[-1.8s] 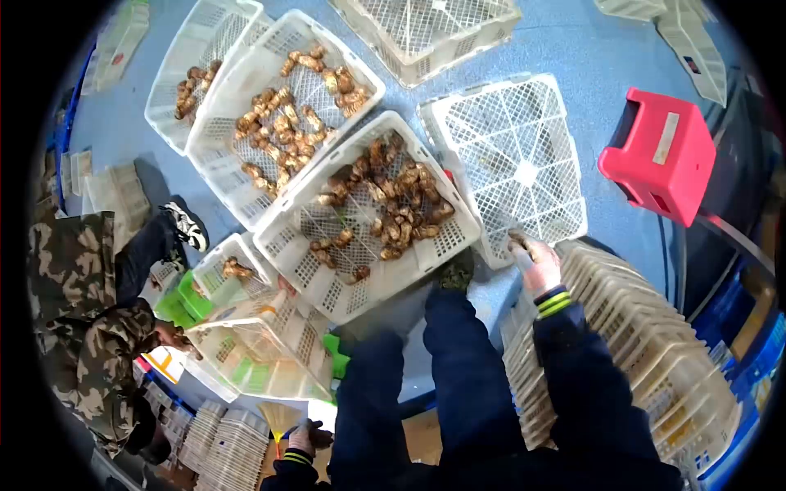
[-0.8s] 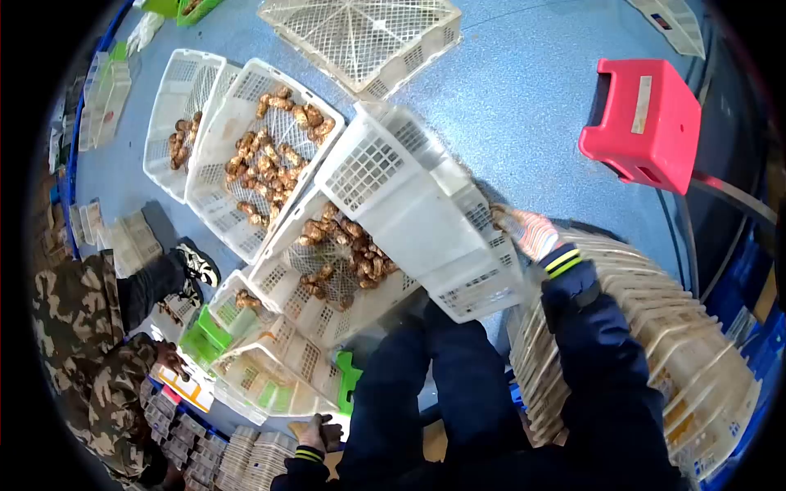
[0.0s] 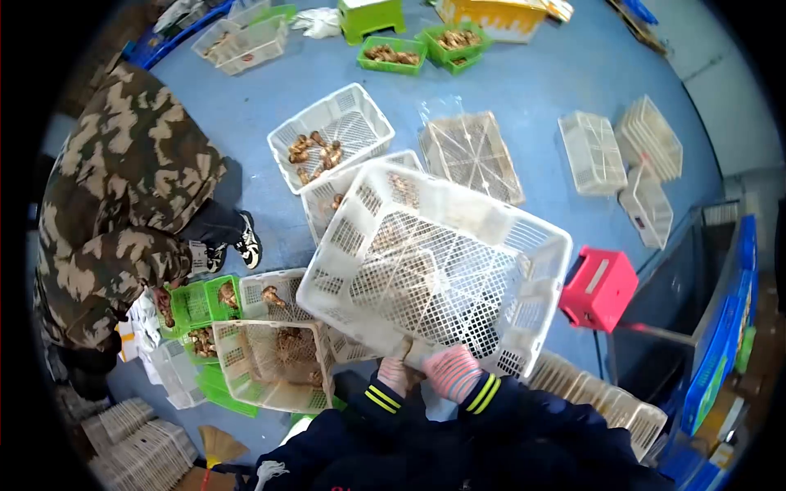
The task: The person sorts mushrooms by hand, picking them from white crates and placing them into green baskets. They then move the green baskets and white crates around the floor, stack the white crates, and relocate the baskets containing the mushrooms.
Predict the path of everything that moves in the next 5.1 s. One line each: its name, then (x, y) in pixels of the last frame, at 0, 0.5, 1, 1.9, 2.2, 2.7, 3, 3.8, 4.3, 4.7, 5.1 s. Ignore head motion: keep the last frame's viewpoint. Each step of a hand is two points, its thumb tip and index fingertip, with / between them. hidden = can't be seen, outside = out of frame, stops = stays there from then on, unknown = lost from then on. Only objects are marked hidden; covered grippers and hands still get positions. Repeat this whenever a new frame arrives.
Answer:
white plastic crate: (436, 270) (386, 242) (342, 247) (362, 272) (371, 284) (400, 249) (407, 313) hidden hidden hidden hidden
dirty off-white plastic crate: (473, 157) (473, 157) (473, 157) (469, 160) (505, 192) (429, 81) (424, 169) (441, 300) outside outside (565, 488)
left hand: (406, 339)/(422, 340) (391, 300)/(389, 298) (376, 319)/(379, 320) (412, 327)/(410, 330) (424, 336)/(423, 334) (431, 287)/(440, 290) (477, 246)/(467, 248) (589, 312)/(578, 319) unknown
right hand: (434, 372)/(437, 369) (548, 178)/(543, 165) (500, 106)/(499, 90) (465, 129)/(462, 116) (491, 143)/(478, 140) (497, 67)/(484, 70) (568, 111)/(558, 115) (481, 84)/(452, 98) (698, 371)/(672, 403) (691, 395)/(671, 398) (692, 410)/(663, 428)

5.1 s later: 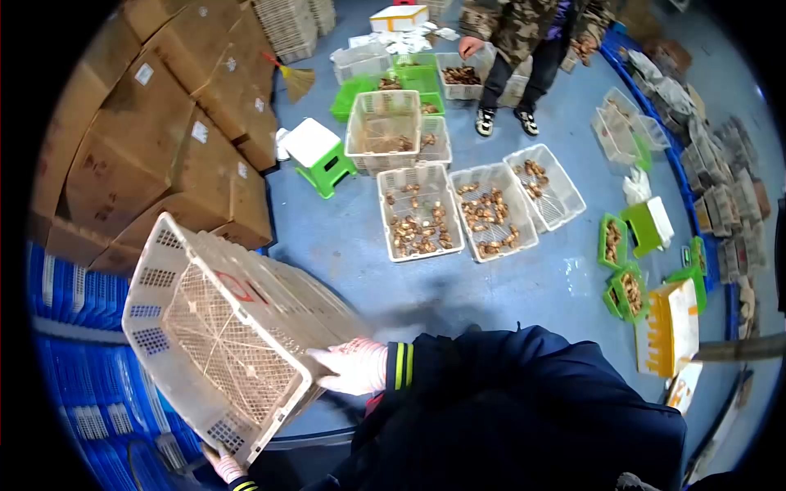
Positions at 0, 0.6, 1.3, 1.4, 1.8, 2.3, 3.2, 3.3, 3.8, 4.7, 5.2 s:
dirty off-white plastic crate: (221, 338) (182, 350) (182, 350) (182, 350) (182, 350) hidden hidden hidden hidden hidden hidden
left hand: (217, 441)/(203, 437) (358, 239)/(345, 225) (342, 248)/(343, 249) (335, 230)/(336, 233) (308, 187)/(311, 192) (281, 137)/(282, 142) (300, 97)/(301, 103) (301, 96)/(303, 100) (331, 63)/(328, 70) (327, 109)/(323, 111) (338, 98)/(336, 102)
right hand: (324, 382)/(314, 349) (519, 276)/(518, 272) (495, 207)/(498, 206) (481, 204)/(484, 204) (455, 163)/(459, 163) (406, 121)/(413, 126) (385, 121)/(391, 129) (385, 122)/(391, 130) (396, 118)/(405, 125) (389, 126)/(402, 129) (397, 134)/(409, 132)

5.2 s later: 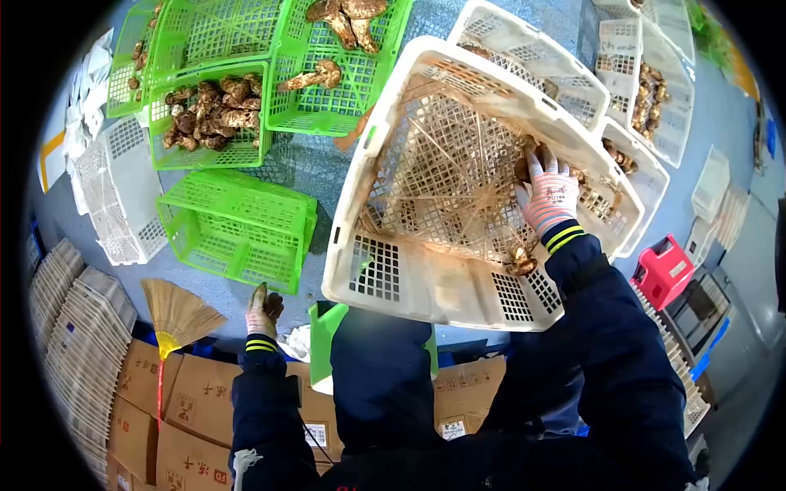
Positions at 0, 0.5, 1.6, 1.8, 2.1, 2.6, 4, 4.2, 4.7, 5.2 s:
green plastic basket: (236, 228) (206, 265) (338, 271) (339, 268) (360, 260) (336, 279) (366, 262) (349, 267) (250, 310) (225, 306)
dark-capped mushroom: (524, 176) (521, 181) (451, 302) stops
long-stemmed mushroom: hidden hidden (567, 180) (560, 189) (561, 276) (404, 273) stops
brown mushroom: hidden hidden hidden hidden (624, 232) (577, 191) (380, 282) stops
golden-brown mushroom: (521, 260) (521, 260) (521, 260) (521, 260) (521, 260) (521, 260) (521, 260) (521, 260) (521, 260) (472, 37)
left hand: (260, 288)/(265, 286) (252, 317)/(248, 305) (350, 388)/(339, 370) (350, 386)/(338, 368) (361, 392)/(351, 375) (355, 401)/(338, 381) (346, 384)/(332, 366) (340, 391)/(326, 373) (282, 419)/(273, 403) (283, 398)/(268, 381)
right hand: (523, 187)/(530, 149) (532, 196)/(533, 162) (564, 197)/(583, 174) (565, 202)/(576, 179) (580, 295)/(587, 257) (549, 213)/(569, 190) (622, 246)/(625, 223) (611, 188)/(628, 151) (590, 82)/(574, 45) (488, 40)/(475, 20)

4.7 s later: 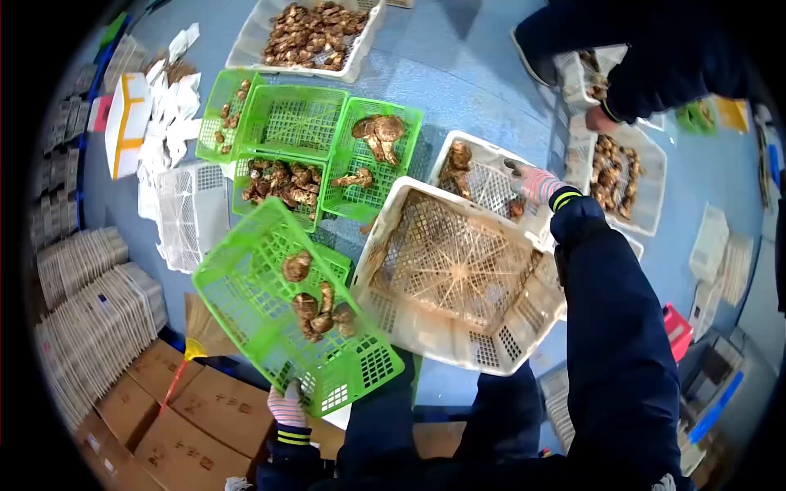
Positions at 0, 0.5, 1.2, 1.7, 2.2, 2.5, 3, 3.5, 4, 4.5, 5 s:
brown-stained white crate: (457, 273) (457, 273) (457, 273) (457, 273) (508, 302) (581, 371) hidden outside outside outside outside
green plastic basket: (297, 307) (282, 302) (298, 295) (356, 297) (292, 247) (317, 207) (478, 175) (564, 254) (544, 242) (555, 266) (530, 259)
golden-brown mushroom: (458, 157) (450, 157) (459, 150) (436, 349) (436, 349) (436, 349) hidden hidden hidden hidden hidden
left hand: (295, 379)/(292, 369) (300, 367)/(292, 357) (308, 366)/(305, 361) (347, 375)/(343, 364) (292, 344)/(289, 327) (303, 316)/(306, 300) (425, 285)/(424, 270) (531, 410)/(527, 401) (518, 365)/(516, 361) (544, 403)/(532, 398) (505, 389)/(495, 383)
right hand: (515, 184)/(510, 158) (458, 162)/(455, 145) (483, 173)/(466, 161) (576, 310)/(579, 297) (574, 366)/(571, 363) (572, 451)/(577, 441) unknown

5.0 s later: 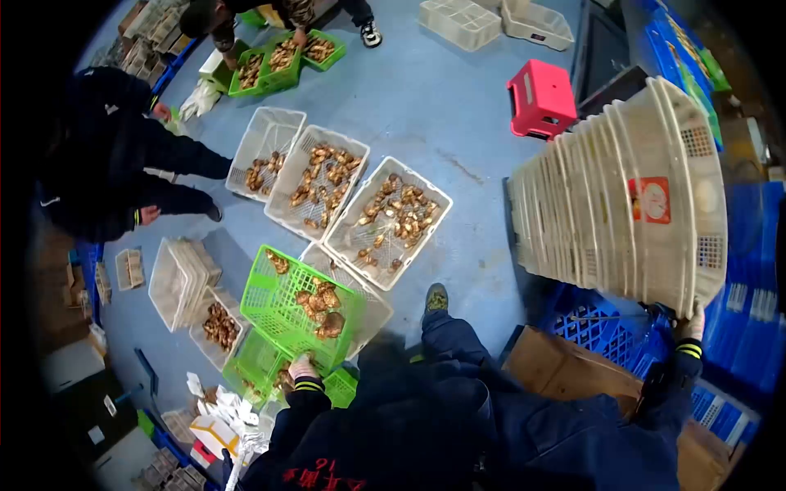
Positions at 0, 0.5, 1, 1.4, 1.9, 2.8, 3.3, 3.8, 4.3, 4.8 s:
brown-stained white crate: (675, 196) (625, 181) (625, 181) hidden hidden hidden hidden hidden hidden hidden
green plastic basket: (301, 307) (309, 318) (276, 268) (269, 243) (261, 248) stops
pair of brown mushrooms: hidden hidden hidden hidden hidden (328, 275) (353, 259) (352, 254) (351, 254) (341, 253)
left hand: (310, 356)/(310, 358) (302, 365)/(303, 361) (276, 384)/(278, 379) (322, 414)/(329, 414) (352, 402)/(361, 406) (276, 355)/(277, 355) (282, 340)/(280, 344) (280, 348)/(283, 346) (281, 344)/(271, 343) (301, 338)/(295, 335)
right hand: (693, 301)/(685, 305) (350, 319)/(359, 291) (296, 294)/(296, 291) (266, 269)/(269, 271) (270, 327)/(267, 325) (312, 289)/(314, 281) (338, 277)/(338, 267) (338, 274)/(338, 264) (337, 273)/(338, 263) (327, 275)/(325, 266)

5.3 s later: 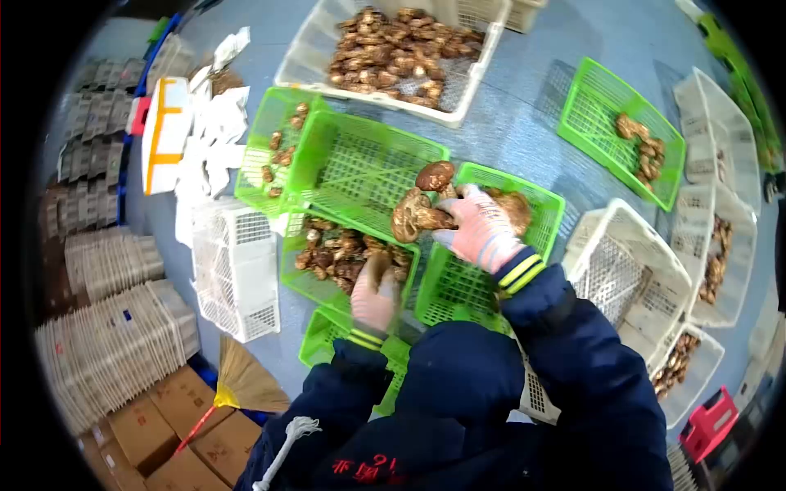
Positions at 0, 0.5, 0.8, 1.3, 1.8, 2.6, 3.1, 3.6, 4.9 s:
white plastic crate: (620, 285) (620, 285) (620, 285) (620, 285) (633, 321) (623, 319) (618, 322) (643, 448) hidden
green basket with small mushrooms: (275, 147) (275, 147) (275, 147) (290, 160) (248, 158) (455, 267) (415, 276) (425, 259) outside
pair of brown mushrooms: (424, 203) (392, 202) (392, 202) (392, 202) (392, 202) hidden hidden hidden hidden
left hand: (392, 275)/(383, 256) (303, 225)/(274, 210) (302, 195)/(273, 186) (269, 215)/(252, 229) (262, 229)/(254, 228) (370, 344)/(367, 330) (326, 350)/(324, 337) (308, 285)/(323, 279) outside
right hand: (440, 235)/(445, 205) (508, 223)/(499, 189) (671, 315)/(691, 299) (656, 357)/(659, 357) (654, 359)/(656, 361) (613, 401)/(620, 394) (586, 418)/(572, 409) outside unknown

